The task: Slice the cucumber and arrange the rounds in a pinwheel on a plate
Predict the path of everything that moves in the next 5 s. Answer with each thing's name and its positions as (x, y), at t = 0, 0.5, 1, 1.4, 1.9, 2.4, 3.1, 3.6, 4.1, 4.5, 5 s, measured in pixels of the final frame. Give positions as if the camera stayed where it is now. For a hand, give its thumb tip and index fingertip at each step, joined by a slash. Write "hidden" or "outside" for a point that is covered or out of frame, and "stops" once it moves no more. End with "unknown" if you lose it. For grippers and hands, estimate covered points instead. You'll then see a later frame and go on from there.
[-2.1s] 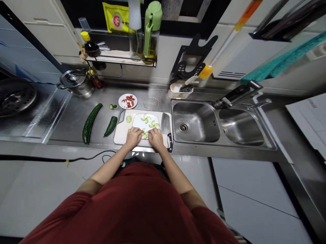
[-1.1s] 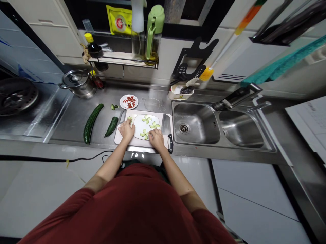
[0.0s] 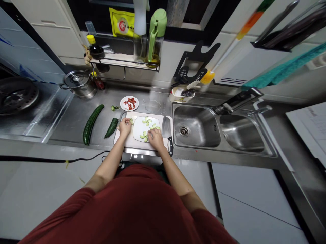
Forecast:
right hand: (149, 133)/(147, 132) (145, 120)/(143, 118) (141, 119)/(141, 121) (143, 118)/(142, 120) (141, 120)/(140, 121) (141, 122)/(141, 123) (141, 124)/(140, 125) (141, 126)/(140, 128) (141, 126)/(141, 127) (141, 126)/(141, 126) (140, 128)/(139, 127)

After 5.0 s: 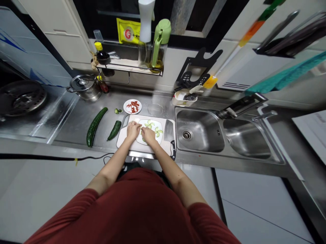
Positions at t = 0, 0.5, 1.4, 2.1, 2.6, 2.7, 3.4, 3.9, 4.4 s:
left hand: (139, 128)/(142, 126) (140, 127)/(142, 126) (138, 128)/(140, 125) (139, 128)/(141, 125) (139, 128)/(141, 126) (139, 128)/(141, 126) (132, 125)/(130, 121) (132, 125)/(131, 123) (134, 122)/(133, 119)
right hand: (142, 131)/(142, 130) (142, 132)/(142, 131) (142, 133)/(142, 132) (142, 133)/(142, 132) (142, 132)/(142, 132) (142, 133)/(142, 132) (151, 134)/(150, 131) (155, 136)/(154, 133) (155, 134)/(153, 131)

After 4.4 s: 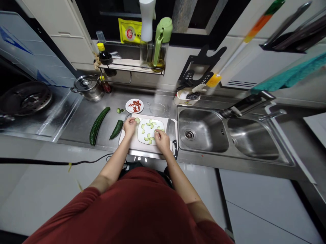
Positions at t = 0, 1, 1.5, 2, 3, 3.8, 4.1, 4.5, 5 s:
thin cucumber slice: (137, 121) (146, 119) (146, 120) (147, 121) (144, 119) (144, 124) (143, 126) stops
left hand: (135, 121)/(135, 119) (141, 118)/(141, 116) (144, 118)/(148, 120) (145, 120)/(146, 114) (146, 122)/(142, 110) (144, 123)/(140, 121) (142, 126)/(140, 125) (140, 129)/(140, 128) (139, 129)/(139, 129)
right hand: (156, 133)/(155, 130) (149, 115)/(148, 117) (149, 116)/(149, 118) (148, 119)/(148, 120) (147, 124)/(144, 124) (146, 123)/(147, 124) (145, 125)/(147, 126) (144, 128)/(146, 129) (145, 128)/(146, 128)

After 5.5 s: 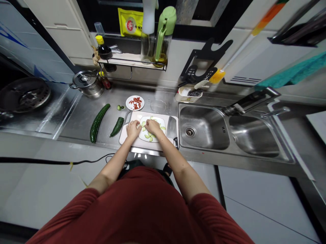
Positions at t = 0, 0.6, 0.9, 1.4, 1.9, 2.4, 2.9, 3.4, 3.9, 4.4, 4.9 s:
left hand: (140, 126)/(140, 124) (141, 126)/(142, 125) (140, 125)/(140, 123) (142, 125)/(141, 122) (143, 125)/(141, 120) (143, 125)/(141, 120) (142, 123)/(140, 119) (133, 108)/(131, 105) (128, 103)/(128, 103) (129, 103)/(129, 103) (128, 101)/(129, 102)
right hand: (146, 125)/(147, 125) (146, 125)/(147, 125) (149, 122)/(149, 122) (149, 127)/(148, 126) (149, 127)/(148, 126) (149, 126)/(148, 125) (151, 125)/(150, 124) (159, 130)/(157, 130) (161, 131)/(159, 130) stops

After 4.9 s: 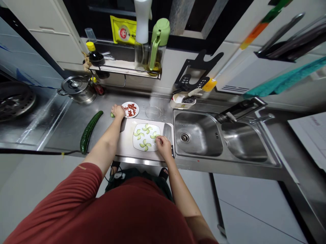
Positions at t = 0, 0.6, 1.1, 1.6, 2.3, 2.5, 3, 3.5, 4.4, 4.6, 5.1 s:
small red chili piece: hidden hidden hidden (127, 112) (147, 119) (148, 118) (148, 122) (146, 127) stops
left hand: (122, 107)/(122, 108) (126, 106)/(127, 107) (126, 112)/(126, 113) (128, 110)/(127, 112) (145, 117)/(145, 118) (146, 118)/(146, 119) (146, 123)/(146, 122) (145, 126)/(143, 124) (147, 128)/(145, 126) stops
right hand: (158, 139)/(155, 139) (155, 134)/(153, 134) (154, 133)/(152, 134) (154, 133)/(151, 133) (150, 118)/(149, 120) (149, 118)/(149, 119) (149, 123)/(149, 124) (149, 128)/(149, 129) stops

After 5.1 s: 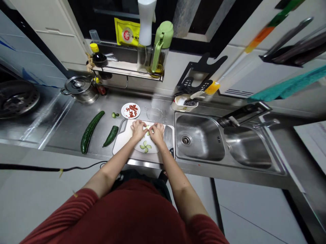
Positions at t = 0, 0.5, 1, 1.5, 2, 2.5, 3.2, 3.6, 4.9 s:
small red chili piece: hidden hidden hidden hidden hidden hidden hidden (132, 113) (153, 123)
left hand: (147, 129)/(146, 127) (141, 119)/(141, 117) (133, 113)/(135, 112) (136, 113)/(137, 113) (131, 111)/(133, 111) (133, 113)/(133, 113) (133, 112)/(133, 113) (133, 116)/(133, 117) (147, 122)/(147, 123)
right hand: (150, 130)/(150, 130) (151, 134)/(151, 135) (154, 136)/(153, 136) (155, 135)/(154, 136) (155, 135)/(154, 135) (153, 135)/(153, 135) (154, 135)/(154, 135) (154, 135)/(153, 136) (154, 125)/(152, 125)

